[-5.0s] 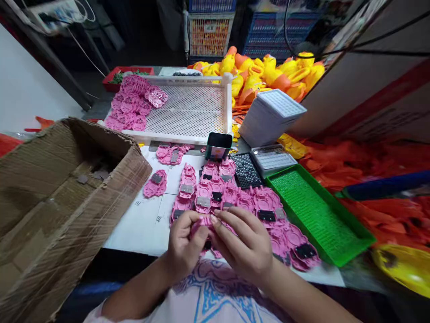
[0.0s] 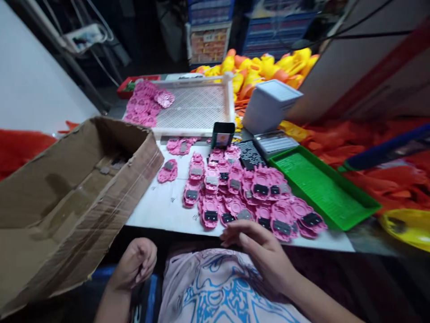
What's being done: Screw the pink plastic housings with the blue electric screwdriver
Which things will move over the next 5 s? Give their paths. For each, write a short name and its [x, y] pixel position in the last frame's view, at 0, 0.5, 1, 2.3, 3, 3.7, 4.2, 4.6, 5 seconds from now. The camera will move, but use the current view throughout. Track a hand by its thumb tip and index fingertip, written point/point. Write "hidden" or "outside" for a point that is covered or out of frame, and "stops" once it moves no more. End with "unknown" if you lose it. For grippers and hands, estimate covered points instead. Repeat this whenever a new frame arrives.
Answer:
left hand: [142, 249]/[139, 267] [242, 160]/[229, 200] [230, 150]/[236, 168] [186, 183]/[190, 182] [193, 185]/[192, 189] [192, 184]/[194, 184] [188, 185]/[191, 185] stops
right hand: [235, 229]/[225, 225] [222, 191]/[210, 194] [213, 178]/[211, 183] [235, 179]/[244, 208] [219, 208]/[217, 210] [247, 128]/[248, 132] [241, 135]/[244, 131] [237, 127]/[246, 131] [238, 132]/[241, 130]

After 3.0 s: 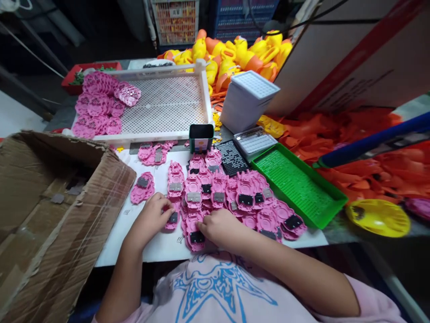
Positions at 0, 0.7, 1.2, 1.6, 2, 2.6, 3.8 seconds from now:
left hand: [175, 207]/[174, 211] [173, 206]/[176, 205] [169, 208]/[172, 207] [169, 207]/[171, 208] [168, 207]/[171, 209] [162, 204]/[163, 207] [150, 192]/[138, 184]
right hand: [206, 229]/[205, 230] [227, 132]/[229, 135] [222, 138]/[225, 132] [217, 129]/[227, 133] [219, 134]/[221, 130] [215, 131]/[218, 128] [222, 254]/[213, 242]

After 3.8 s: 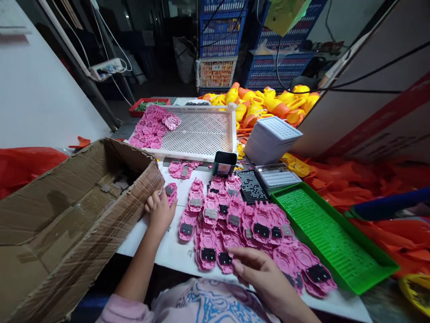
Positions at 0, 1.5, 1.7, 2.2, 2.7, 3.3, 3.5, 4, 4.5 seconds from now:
pink housing with grey plate: [187, 226] [224, 274] [227, 288] [230, 283] [224, 252] [221, 246] [214, 240] [174, 226] [172, 223]
left hand: [174, 197]/[167, 188] [224, 268]/[240, 281] [231, 286]/[246, 293] [227, 273]/[246, 295] [219, 232]/[241, 248] [219, 243]/[235, 258] [208, 230]/[225, 242] [152, 211]/[179, 213] [151, 207]/[174, 210]
right hand: [232, 263]/[225, 254] [239, 267]/[239, 264] [244, 286]/[248, 283] [248, 282]/[243, 275] [231, 237]/[227, 233] [227, 234]/[223, 235] [210, 226]/[210, 228] [191, 167]/[191, 168] [186, 164]/[186, 166]

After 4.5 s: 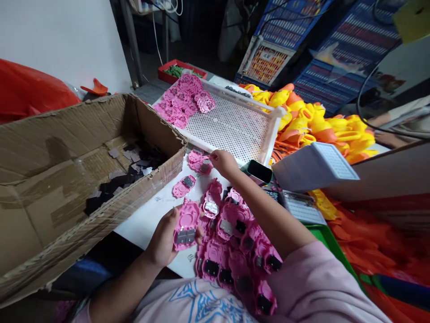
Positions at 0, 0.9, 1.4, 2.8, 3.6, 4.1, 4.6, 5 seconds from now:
pink housing with grey plate: [187, 225] [261, 293] [272, 304] [266, 298] [261, 285] [271, 293] [270, 289] [268, 282]
left hand: [176, 208]/[198, 215] [262, 262]/[253, 250] [274, 276]/[266, 269] [262, 267]/[262, 278] [256, 263]/[257, 261] [262, 268]/[276, 273] [260, 272]/[276, 267] [267, 270]/[269, 270]
right hand: [211, 159]/[209, 160] [274, 274]/[270, 269] [280, 289]/[275, 284] [281, 296]/[274, 281] [273, 289]/[293, 296] [286, 293]/[292, 294] [282, 291]/[292, 292] [276, 291]/[291, 297]

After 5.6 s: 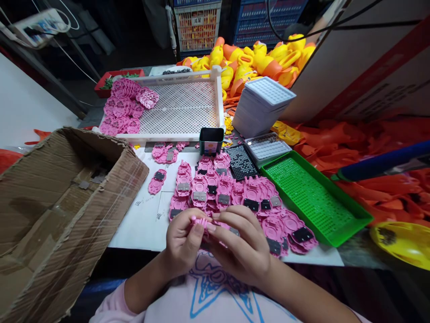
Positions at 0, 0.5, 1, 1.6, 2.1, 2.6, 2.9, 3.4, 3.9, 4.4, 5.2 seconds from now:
pink housing with grey plate: [204, 228] [217, 242] [220, 239] [221, 260] [223, 264] [224, 272] [222, 260] [217, 234] [209, 226] [201, 226] [192, 225]
pink housing with dark plate: [157, 181] [157, 181] [157, 181] [157, 181] [157, 181] [157, 181] [157, 181] [157, 181] [157, 181] [157, 181] [143, 190]
left hand: [197, 223]/[209, 222] [214, 254]/[226, 234] [222, 253]/[232, 230] [219, 265]/[200, 276] [220, 267]/[200, 277] [215, 277]/[200, 286] [214, 258]/[195, 266] [194, 215]/[196, 235] [165, 204]/[165, 208] [158, 197]/[156, 190] [144, 202]/[124, 191]
right hand: [214, 235]/[210, 229] [227, 250]/[217, 234] [229, 245]/[223, 237] [226, 263]/[217, 258] [226, 269]/[222, 267] [219, 280]/[224, 280] [216, 266]/[214, 259] [226, 256]/[221, 223] [212, 241]/[213, 217] [206, 240]/[203, 216] [234, 141]/[234, 144]

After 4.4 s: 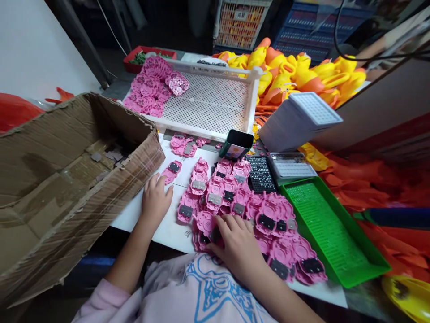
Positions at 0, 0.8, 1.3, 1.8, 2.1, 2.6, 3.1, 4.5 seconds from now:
pink housing with dark plate: [171, 171] [163, 177] [157, 187] [190, 210] [211, 228] [214, 233] [211, 236] [163, 214]
left hand: [170, 187]/[168, 179] [161, 190]/[142, 173] [140, 182]/[151, 170] [180, 189]/[204, 198] [211, 208]/[228, 224] [211, 212]/[230, 227] [215, 215]/[223, 234] [158, 202]/[177, 205]
right hand: [211, 243]/[213, 218] [260, 149]/[259, 152] [243, 154]/[242, 153] [252, 171]/[249, 173] [229, 206]/[220, 207] [236, 207]/[231, 207] [222, 210]/[223, 213] [194, 150]/[194, 148]

